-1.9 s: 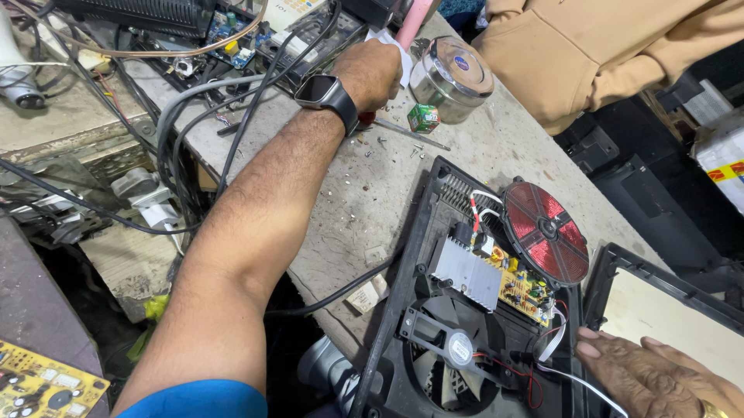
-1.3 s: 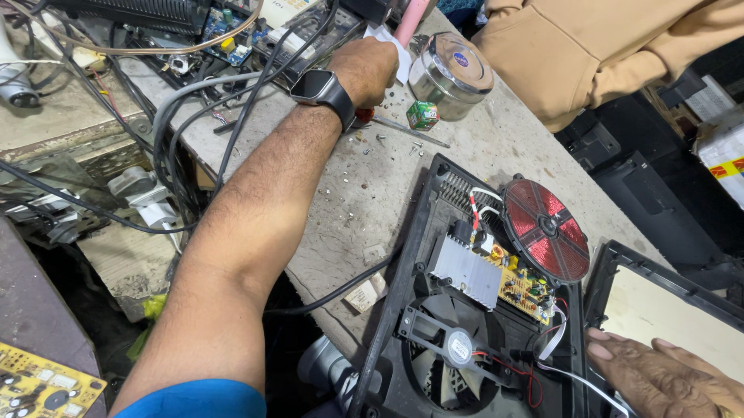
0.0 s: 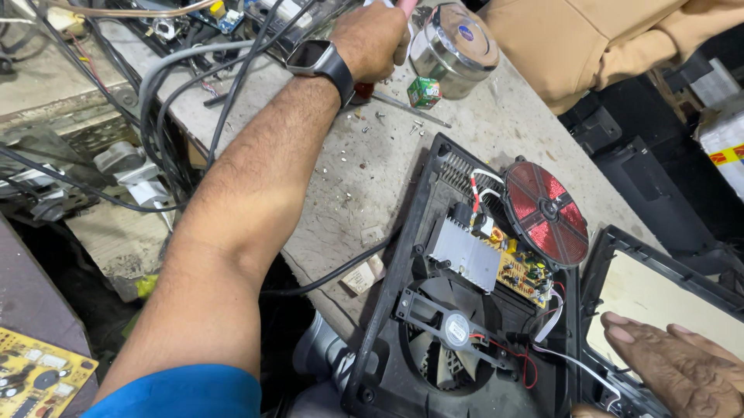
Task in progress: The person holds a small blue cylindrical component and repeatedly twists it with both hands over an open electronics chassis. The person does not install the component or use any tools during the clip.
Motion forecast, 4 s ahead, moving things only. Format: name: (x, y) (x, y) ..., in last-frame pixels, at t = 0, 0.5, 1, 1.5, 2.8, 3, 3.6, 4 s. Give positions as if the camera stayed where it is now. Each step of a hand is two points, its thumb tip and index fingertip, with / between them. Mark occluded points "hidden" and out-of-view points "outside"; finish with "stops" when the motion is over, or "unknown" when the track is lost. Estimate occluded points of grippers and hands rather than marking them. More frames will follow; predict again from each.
small blue cylindrical component: hidden hidden hidden (482, 118) (480, 132) (483, 129) (490, 121) (498, 116)
left hand: (378, 68)/(394, 65) (395, 86)/(401, 75) (395, 85)/(404, 78) (500, 105)/(485, 119) (485, 125)/(475, 136) (488, 122)/(479, 134) (494, 110)/(490, 118) (491, 117)/(499, 109)
right hand: (686, 380)/(621, 336) (642, 362)/(610, 329) (588, 388)/(606, 313) (503, 146)/(513, 126) (480, 132)/(494, 131) (485, 130)/(494, 129) (493, 124)/(502, 121) (497, 121)/(504, 120)

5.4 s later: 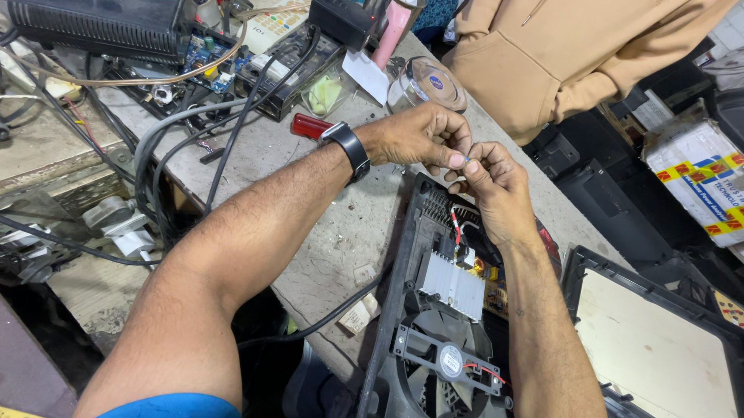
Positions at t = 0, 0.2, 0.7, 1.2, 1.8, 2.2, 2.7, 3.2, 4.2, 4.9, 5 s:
left hand: (465, 165)/(459, 159) (469, 151)/(470, 142) (465, 152)/(466, 147) (463, 155)/(461, 153) (462, 161)/(460, 160) (460, 164)/(456, 162) (461, 168)/(459, 163) (461, 157)/(459, 147) (460, 158)/(464, 149) (457, 157)/(459, 154) (459, 159)/(459, 154)

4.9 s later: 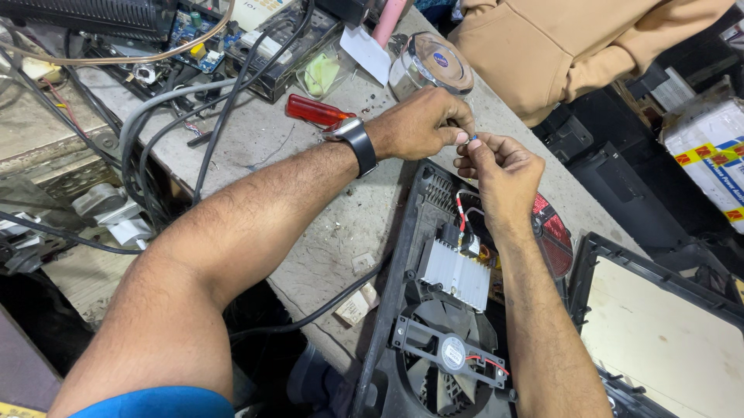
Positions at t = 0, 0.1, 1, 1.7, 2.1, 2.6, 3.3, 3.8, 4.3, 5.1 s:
left hand: (464, 141)/(466, 137) (465, 142)/(466, 137) (466, 145)/(466, 138) (469, 141)/(471, 121) (471, 145)/(470, 126) (464, 136)/(470, 127) (465, 132)/(471, 123) (466, 135)/(471, 126) (464, 139)/(466, 130) (469, 130)/(465, 133)

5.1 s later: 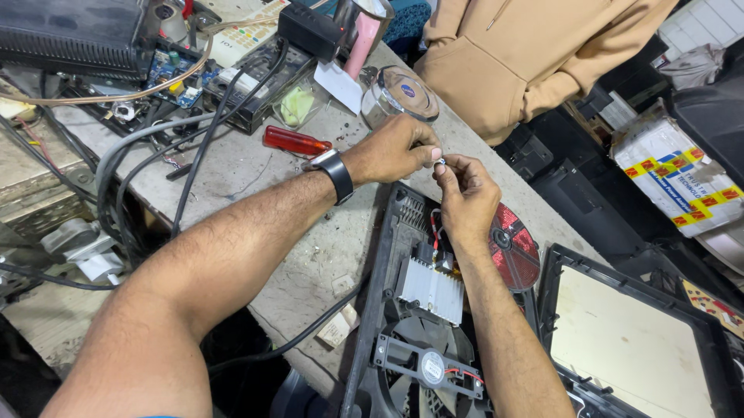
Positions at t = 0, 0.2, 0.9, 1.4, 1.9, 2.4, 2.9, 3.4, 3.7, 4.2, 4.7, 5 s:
left hand: (438, 153)/(434, 156) (432, 160)/(428, 157) (433, 164)/(427, 158) (434, 172)/(422, 163) (432, 170)/(426, 162) (431, 166)/(435, 154) stops

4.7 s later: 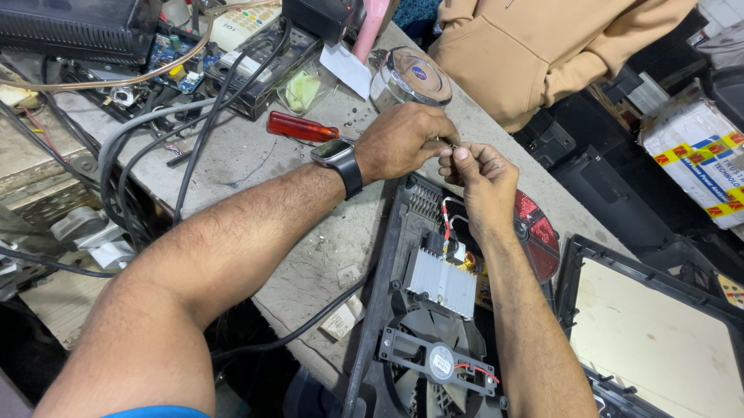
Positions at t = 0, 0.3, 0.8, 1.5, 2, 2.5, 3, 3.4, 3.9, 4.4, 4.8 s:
left hand: (451, 154)/(454, 143) (448, 151)/(453, 142) (443, 150)/(451, 141) (443, 150)/(451, 142) (448, 153)/(447, 141) (447, 151)/(441, 144) (447, 156)/(435, 148) (453, 163)/(431, 152) (446, 149)/(445, 138) stops

